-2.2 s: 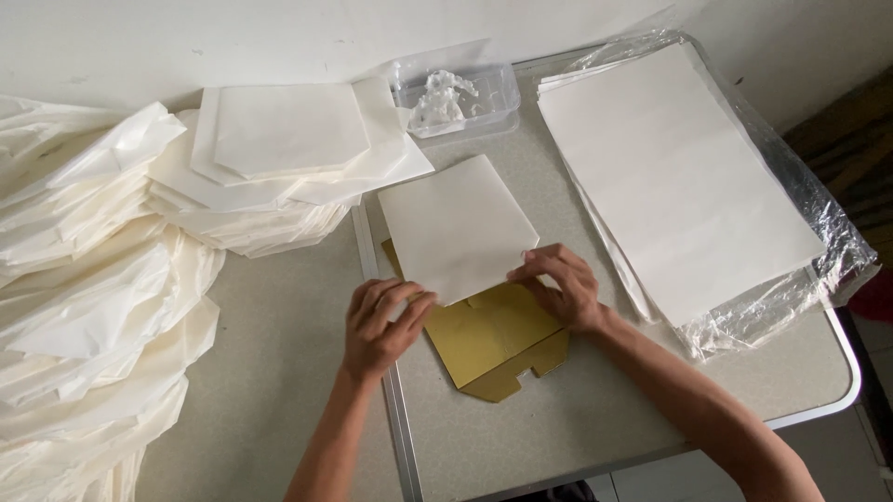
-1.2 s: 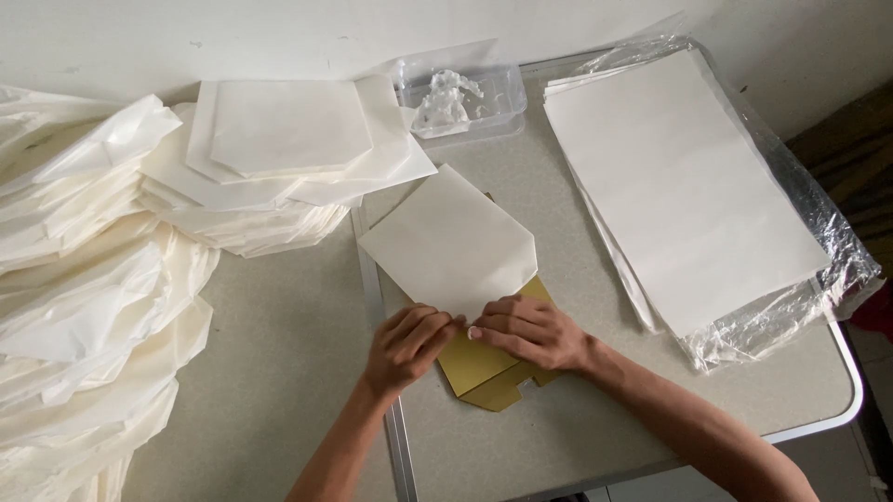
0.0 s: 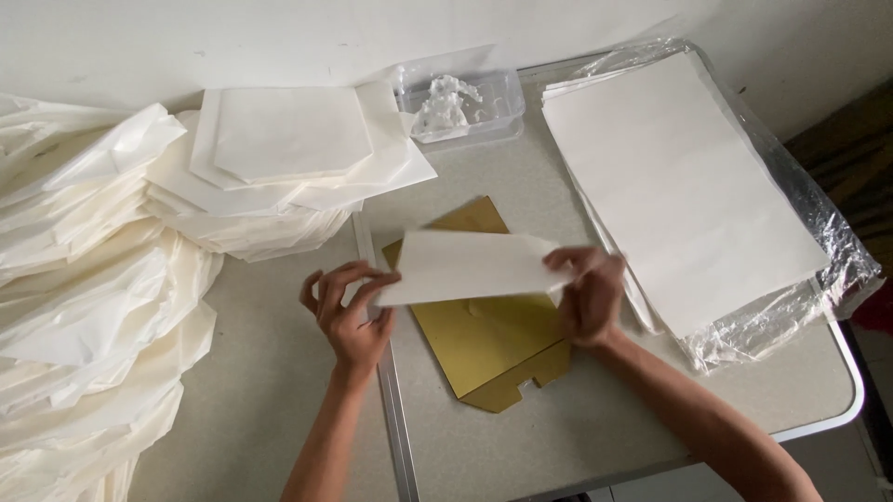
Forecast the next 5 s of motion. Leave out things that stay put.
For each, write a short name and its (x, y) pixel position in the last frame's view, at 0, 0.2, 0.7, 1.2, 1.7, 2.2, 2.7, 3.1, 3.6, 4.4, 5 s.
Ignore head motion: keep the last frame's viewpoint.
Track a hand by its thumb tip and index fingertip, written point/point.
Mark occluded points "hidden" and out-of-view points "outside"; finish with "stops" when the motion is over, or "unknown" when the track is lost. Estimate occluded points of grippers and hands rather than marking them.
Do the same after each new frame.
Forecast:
folded white paper bag: (474, 266) (523, 213) (453, 284) (414, 303) (432, 264) (452, 246) (436, 249) (443, 249) (438, 252) (433, 254) (431, 253)
left hand: (381, 283)/(398, 280) (391, 287)/(397, 278) (422, 303)/(425, 294) (480, 331)/(474, 274) (485, 333)/(488, 300) (435, 316)/(452, 288) (464, 322)/(468, 317) (465, 330)/(463, 306) (471, 326)/(468, 305) (465, 327)/(467, 285) (465, 326)/(468, 322)
right hand: (568, 281)/(574, 269) (604, 226)/(638, 193) (521, 251)/(532, 204) (495, 287)/(494, 232) (512, 265)/(515, 215) (509, 262)/(509, 218) (502, 292)/(478, 280) (500, 316)/(468, 293) (508, 295)/(480, 266) (501, 310)/(491, 270) (542, 242)/(536, 201)

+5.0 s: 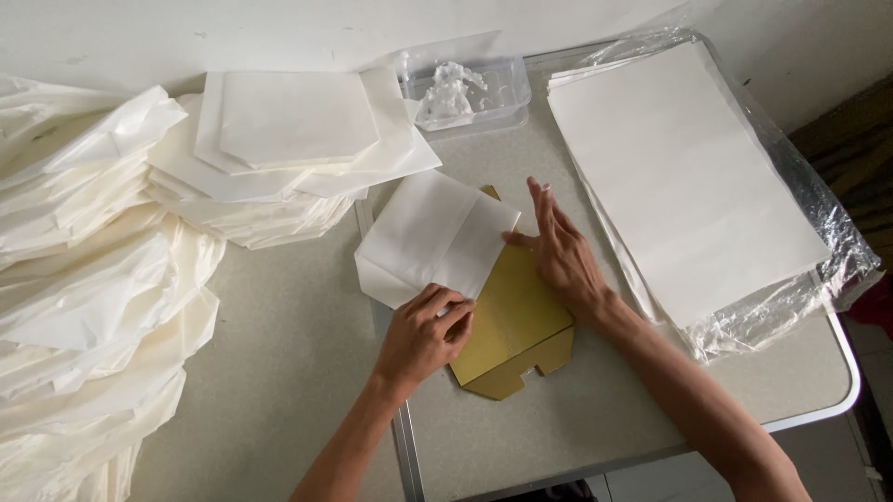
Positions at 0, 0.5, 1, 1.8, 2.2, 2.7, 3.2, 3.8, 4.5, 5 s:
folded white paper bag: (437, 241) (436, 243) (438, 241) (438, 240) (433, 244) (432, 242) (459, 249) (458, 274) (430, 296) (452, 304)
left hand: (469, 314)/(472, 310) (465, 322)/(468, 316) (456, 322)/(469, 309) (460, 325)/(473, 281) (464, 320)/(480, 291) (463, 317)/(478, 308) (462, 335)/(472, 333) (433, 288)/(424, 261) (483, 278)/(498, 258) (477, 266)/(485, 240)
right hand: (548, 232)/(544, 189) (546, 244)/(563, 194) (503, 313)/(496, 262) (518, 292)/(514, 244) (501, 294)/(494, 254) (531, 232)/(529, 188) (559, 214)/(579, 162) (535, 257)/(511, 231) (534, 240)/(518, 215) (524, 258)/(493, 233)

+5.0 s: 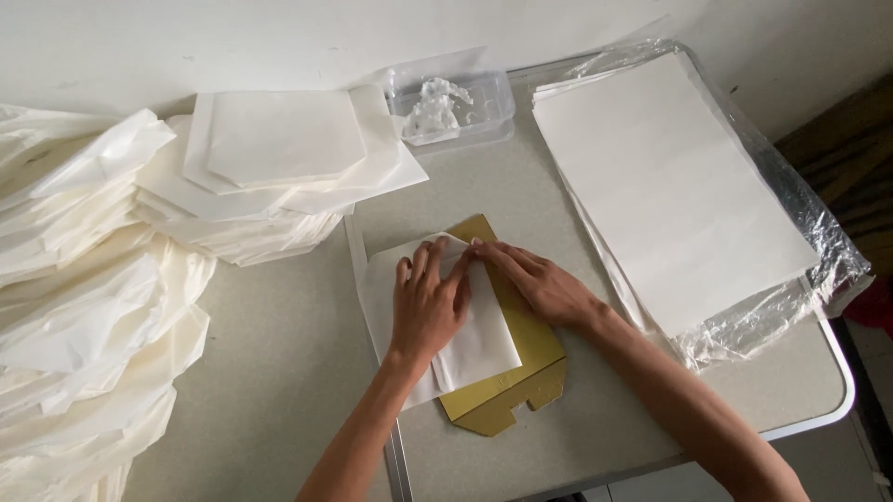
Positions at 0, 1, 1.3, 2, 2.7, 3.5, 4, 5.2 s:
folded white paper bag: (440, 318) (429, 311) (430, 310) (426, 311) (433, 312) (439, 321) (395, 296) (386, 282)
gold cardboard template: (522, 332) (522, 332) (522, 332) (522, 332) (522, 332) (500, 342) (468, 351) (458, 332)
left hand: (465, 279)/(472, 252) (463, 279)/(479, 255) (460, 278)/(480, 253) (457, 277)/(480, 252) (473, 291)/(471, 254) (553, 425)/(513, 361) (469, 329)/(476, 276) (460, 328)/(463, 317)
right hand: (509, 270)/(477, 247) (521, 299)/(484, 268) (521, 312)/(477, 284) (525, 362)/(475, 340) (512, 274)/(499, 223) (516, 268)/(511, 230) (519, 266)/(499, 229) (480, 303)/(460, 280)

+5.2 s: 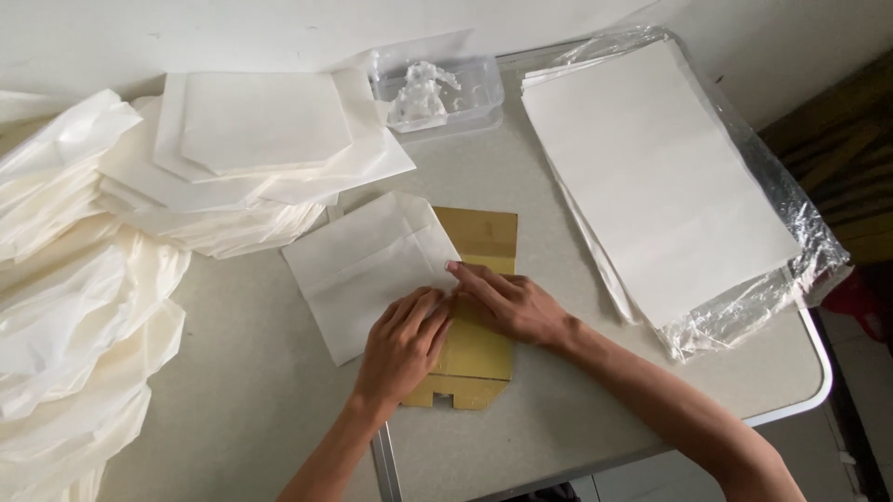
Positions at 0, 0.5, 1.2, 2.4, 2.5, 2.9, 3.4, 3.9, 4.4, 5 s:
folded white paper bag: (374, 275) (374, 277) (377, 278) (405, 256) (403, 254) (403, 256) (402, 258) (400, 254) (399, 258) (446, 239)
left hand: (450, 321)/(453, 310) (451, 324)/(454, 310) (456, 330)/(454, 320) (460, 348)/(454, 344) (457, 345)/(452, 342) (455, 347)/(458, 336) (450, 330)/(443, 309) (448, 331)/(454, 332) (448, 344)/(446, 342) (431, 321)/(453, 299)
right hand: (471, 295)/(450, 272) (478, 268)/(467, 228) (475, 277)/(471, 235) (478, 313)/(448, 304) (475, 304)/(441, 296) (506, 240)/(474, 215) (510, 246)/(507, 214) (469, 315)/(443, 293) (491, 258)/(499, 201) (485, 292)/(469, 268)

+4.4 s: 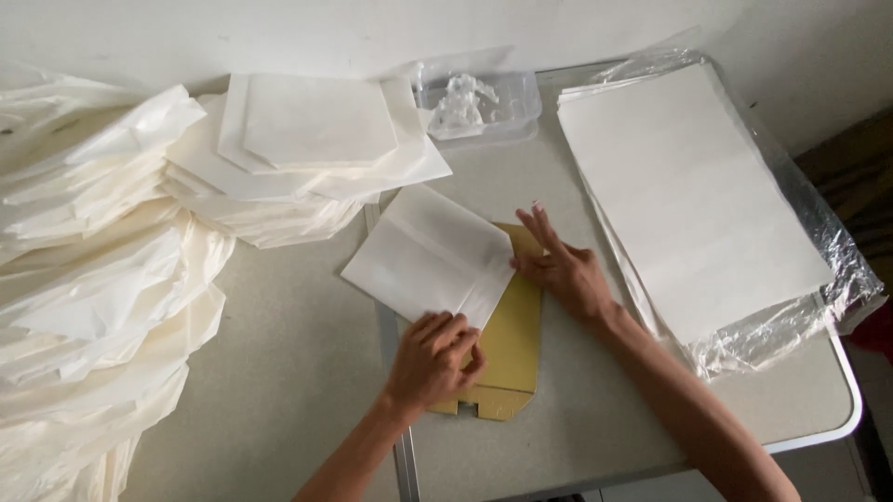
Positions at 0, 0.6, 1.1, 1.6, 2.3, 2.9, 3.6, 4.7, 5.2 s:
folded white paper bag: (431, 257) (478, 240) (471, 227) (470, 227) (488, 246) (480, 250) (457, 248) (446, 255) (463, 268)
left hand: (473, 343)/(472, 341) (458, 320)/(481, 299) (491, 332)/(477, 319) (476, 318)/(485, 299) (490, 340)/(478, 295) (467, 315)/(466, 306) (490, 338)/(487, 316) (475, 331)/(473, 329) (432, 299)/(429, 274)
right hand: (520, 262)/(533, 206) (514, 294)/(500, 269) (516, 294)/(485, 282) (520, 279)/(491, 251) (507, 305)/(479, 276) (517, 271)/(506, 218) (505, 314)/(486, 287) (547, 242)/(530, 202) (506, 299)/(487, 274)

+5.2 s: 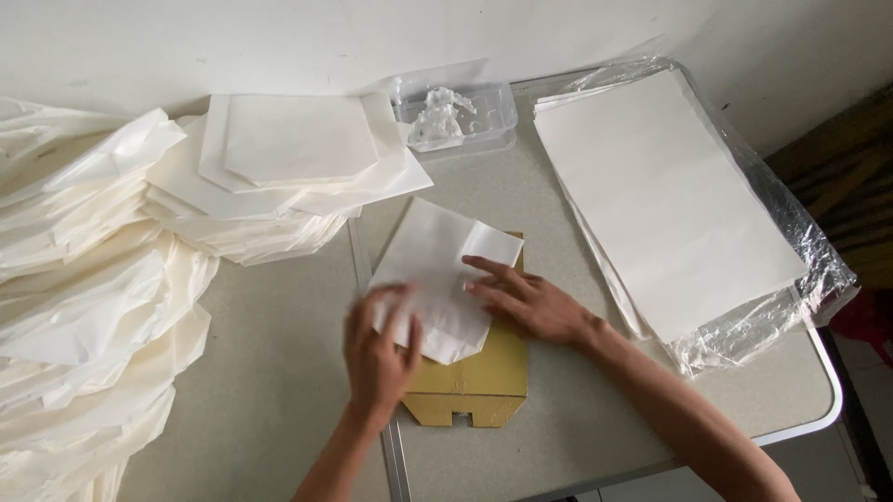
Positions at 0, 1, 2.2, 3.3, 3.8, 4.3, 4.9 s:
folded white paper bag: (445, 280) (491, 303) (467, 259) (478, 261) (489, 269) (489, 268) (476, 282)
left hand: (415, 312)/(411, 287) (426, 312)/(421, 310) (424, 340)/(432, 288) (437, 308)/(386, 263) (426, 302)/(385, 260) (406, 296)/(384, 259) (411, 298)/(387, 261)
right hand: (489, 309)/(468, 285) (471, 331)/(444, 330) (461, 352)/(434, 340) (477, 349)/(455, 334) (494, 337)/(468, 328) (481, 339)/(452, 337) (525, 259)/(529, 202)

